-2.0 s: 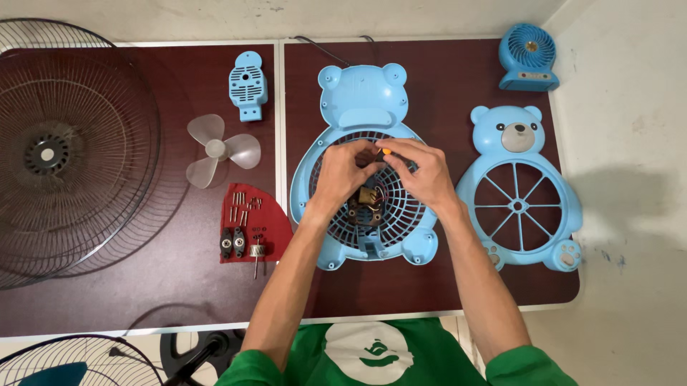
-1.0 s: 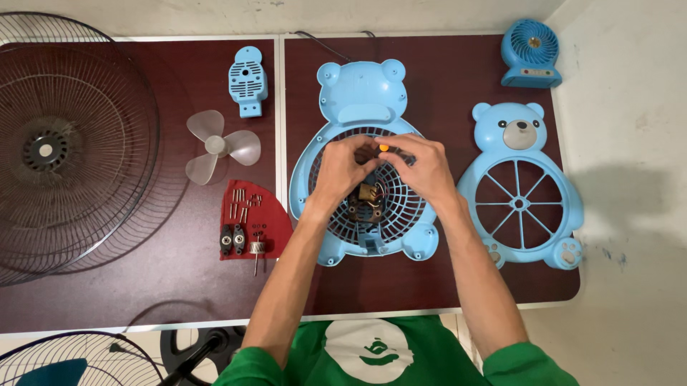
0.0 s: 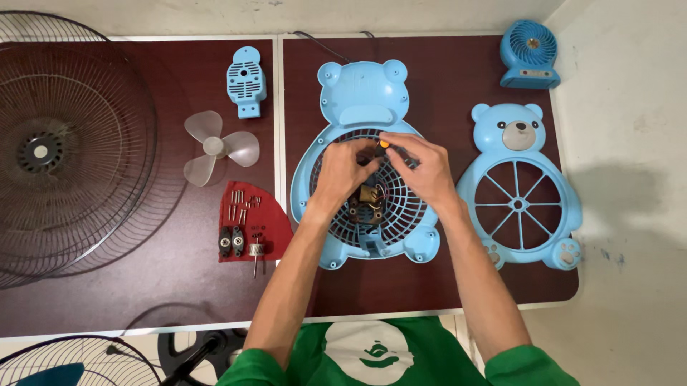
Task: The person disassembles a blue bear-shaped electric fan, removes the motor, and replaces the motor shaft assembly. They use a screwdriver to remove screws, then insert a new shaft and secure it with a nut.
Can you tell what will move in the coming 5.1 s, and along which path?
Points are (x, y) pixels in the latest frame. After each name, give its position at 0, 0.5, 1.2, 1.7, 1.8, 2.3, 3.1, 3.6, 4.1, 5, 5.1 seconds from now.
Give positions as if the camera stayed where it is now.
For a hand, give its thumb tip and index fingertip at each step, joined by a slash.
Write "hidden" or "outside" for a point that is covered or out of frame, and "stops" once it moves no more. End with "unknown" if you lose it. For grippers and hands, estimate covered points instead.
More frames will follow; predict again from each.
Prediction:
orange and black screwdriver: (383, 146) (382, 150) (388, 149) (387, 148) (388, 147) (412, 155) (447, 180) (421, 188) (413, 204) (430, 206) (433, 198)
motor stator with coil: (366, 203) (366, 203) (366, 203) (366, 203) (366, 203) (370, 205) (374, 212) (370, 193) (374, 205) (387, 205) (391, 197)
left hand: (379, 161)/(378, 144) (382, 159)/(379, 147) (382, 159)/(379, 146) (379, 160)/(379, 145) (379, 159)/(379, 144) (364, 224)/(367, 199) (370, 234)/(368, 195) (358, 192)/(354, 188) (371, 226)/(364, 204) (357, 202)/(376, 180) (358, 202)/(371, 184)
right hand: (388, 152)/(383, 134) (383, 154)/(380, 137) (377, 154)/(384, 136) (380, 151)/(391, 140) (380, 151)/(392, 139) (422, 142)/(422, 132) (464, 155)/(452, 150) (397, 190)/(395, 171) (393, 208)/(388, 192) (408, 207)/(407, 194) (408, 200)/(411, 187)

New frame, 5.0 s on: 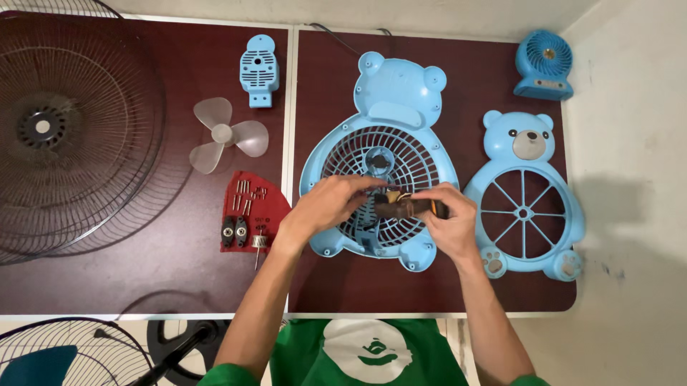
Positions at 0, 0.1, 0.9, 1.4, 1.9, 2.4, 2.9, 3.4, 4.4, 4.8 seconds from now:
orange and black screwdriver: (438, 208) (442, 201) (425, 204) (420, 207) (415, 207) (412, 208) (415, 218) (409, 193) (403, 178) hidden
motor stator with coil: (395, 205) (399, 196) (386, 219) (384, 219) (382, 222) (380, 222) (377, 220) (378, 197) stops
left hand: (366, 200)/(387, 179) (366, 200)/(381, 183) (365, 184)/(368, 175) (358, 200)/(379, 179) (377, 203)/(374, 185) (385, 201)/(375, 192) (381, 199)/(381, 193) (385, 177)/(392, 185) (386, 174)/(384, 168) (384, 174)/(376, 170)
right hand: (416, 208)/(416, 195) (416, 201)/(420, 188) (417, 216)/(404, 209) (410, 216)/(396, 208) (408, 218)/(394, 210) (403, 219)/(391, 211) (399, 217)/(389, 206) (390, 199)/(396, 184) (391, 182)/(392, 178) (390, 179)/(394, 177)

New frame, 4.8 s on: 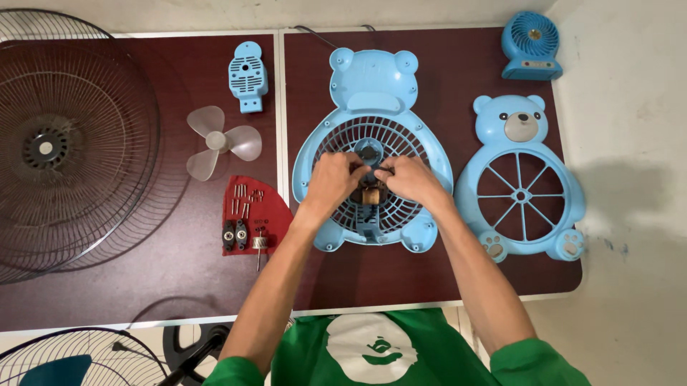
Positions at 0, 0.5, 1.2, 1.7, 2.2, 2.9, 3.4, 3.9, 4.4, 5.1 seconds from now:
orange and black screwdriver: hidden hidden hidden hidden (329, 215) (267, 226) (268, 229) (312, 226) (390, 211) (412, 209)
black motor bearing bracket: (229, 236) (229, 236) (229, 236) (229, 236) (229, 236) (219, 226) (218, 226) (229, 226) (325, 212) (362, 209)
left hand: (368, 167)/(361, 164) (365, 169)/(360, 163) (347, 203)/(355, 188) (348, 207)/(352, 187) (263, 223)/(259, 213) (206, 246)/(190, 233) (199, 240)/(195, 235) (205, 239)/(212, 230) (311, 234)/(311, 224) (349, 223)/(345, 204)
right hand: (376, 172)/(381, 170) (376, 174)/(381, 171) (385, 206)/(383, 190) (382, 200)/(377, 182) (305, 219)/(302, 207) (248, 233)/(245, 226) (247, 237)/(243, 228) (289, 235)/(283, 225) (365, 214)/(357, 196) (385, 214)/(383, 196)

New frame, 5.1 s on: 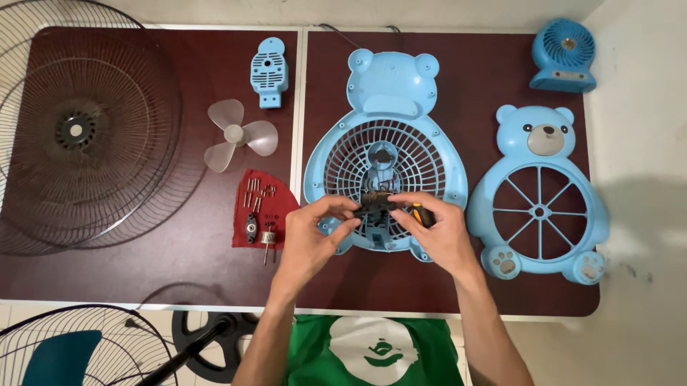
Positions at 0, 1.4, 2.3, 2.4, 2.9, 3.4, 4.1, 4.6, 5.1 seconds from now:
orange and black screwdriver: (422, 214) (358, 208) (350, 211) (350, 212) (355, 213) (364, 217) (383, 216) (423, 209) (409, 183)
black motor bearing bracket: (371, 209) (244, 213) (233, 223) stops
black motor bearing bracket: (251, 228) (251, 228) (251, 228) (251, 228) (251, 228) (253, 223) (340, 219) (372, 206) (373, 193)
left hand: (357, 223)/(354, 204) (222, 225)/(216, 218) (216, 232)/(210, 229) (218, 232)/(212, 229) (238, 243)/(230, 233) (239, 240)/(233, 231) (310, 235)/(311, 223) (355, 214)/(357, 191) (358, 188)/(367, 175)
right hand: (394, 216)/(393, 198) (336, 209)/(333, 200) (330, 212)/(325, 204) (330, 212)/(325, 204) (335, 213)/(330, 205) (343, 216)/(339, 208) (357, 219)/(353, 199) (395, 208)/(392, 194) (389, 186)/(389, 176)

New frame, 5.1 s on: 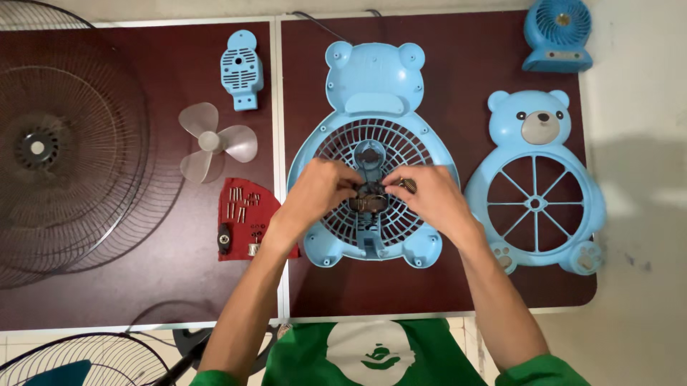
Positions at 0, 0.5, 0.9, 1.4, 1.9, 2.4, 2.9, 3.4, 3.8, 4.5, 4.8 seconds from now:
left hand: (351, 193)/(360, 178) (349, 190)/(360, 181) (349, 190)/(360, 180) (343, 198)/(360, 185) (352, 212)/(357, 186) (355, 212)/(362, 189) (356, 211)/(363, 190) (357, 212)/(363, 187) (356, 213)/(364, 188) (357, 210)/(363, 191) (356, 200)/(362, 185)
right hand: (385, 190)/(384, 178) (386, 188)/(383, 179) (386, 191)/(384, 182) (387, 193)/(383, 183) (388, 208)/(384, 184) (387, 216)/(387, 189) (387, 215)/(390, 191) (390, 197)/(390, 191) (391, 196)/(388, 189) (390, 210)/(390, 191) (387, 200)/(386, 180)

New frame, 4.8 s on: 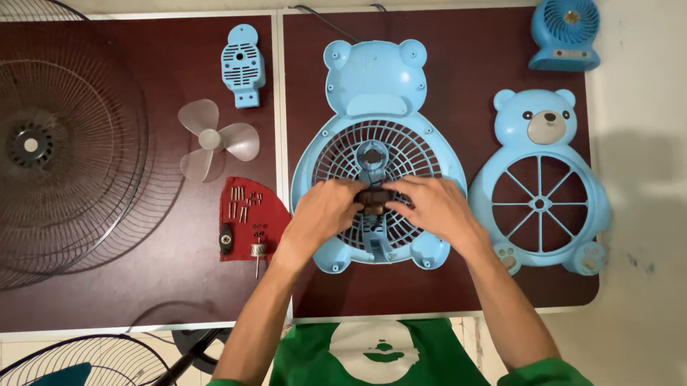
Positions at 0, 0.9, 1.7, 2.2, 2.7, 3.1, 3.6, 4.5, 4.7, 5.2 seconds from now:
orange and black screwdriver: hidden (401, 197) (400, 198) (399, 200) (403, 200) (386, 251) (285, 295) (276, 260) (273, 274) (262, 264)
motor stator with coil: (374, 199) (375, 209) (376, 208) (374, 208) (367, 221) (349, 217) stops
left hand: (358, 205)/(364, 191) (359, 199)/(367, 187) (361, 210)/(363, 192) (362, 218)/(362, 198) (360, 235)/(356, 205) (275, 258)/(274, 246) (214, 277)/(211, 269) (246, 279)/(256, 264) (253, 283)/(266, 266) (269, 279)/(253, 263)
right hand: (389, 205)/(388, 185) (388, 210)/(386, 184) (390, 211)/(389, 191) (387, 219)/(386, 194) (380, 219)/(384, 190) (378, 235)/(363, 207) (276, 279)/(269, 258) (275, 264)/(288, 262) (272, 280)/(283, 281) (279, 274)/(265, 261)

